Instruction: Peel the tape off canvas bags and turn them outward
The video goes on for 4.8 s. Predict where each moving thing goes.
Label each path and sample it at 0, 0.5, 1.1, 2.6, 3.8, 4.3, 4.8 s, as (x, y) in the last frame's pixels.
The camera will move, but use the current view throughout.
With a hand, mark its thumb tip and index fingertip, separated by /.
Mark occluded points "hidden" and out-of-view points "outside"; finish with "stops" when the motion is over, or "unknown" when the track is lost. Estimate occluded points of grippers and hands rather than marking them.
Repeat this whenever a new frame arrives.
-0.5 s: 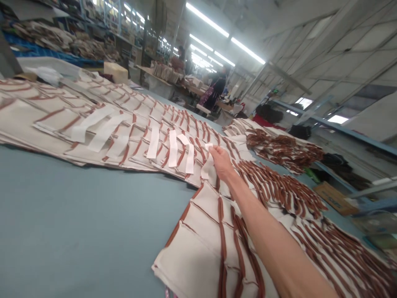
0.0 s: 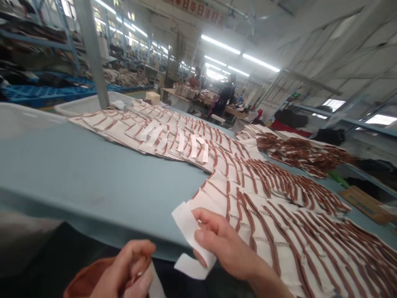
white tape strip: (192, 236) outside outside outside outside outside outside
right hand: (188, 230)/(181, 231) outside outside outside outside outside outside

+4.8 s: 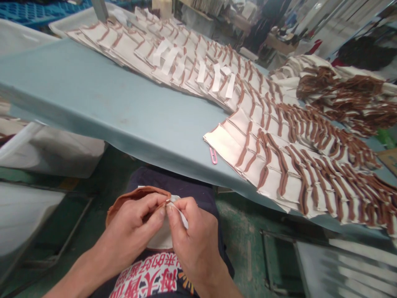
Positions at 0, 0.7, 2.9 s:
cream canvas bag with brown lining: (149, 217) (156, 217) (169, 235)
left hand: (169, 204)/(169, 219) (165, 209)/(167, 225) (156, 254)/(159, 267)
right hand: (174, 205)/(171, 214) (176, 210)/(176, 212) (150, 277)/(181, 238)

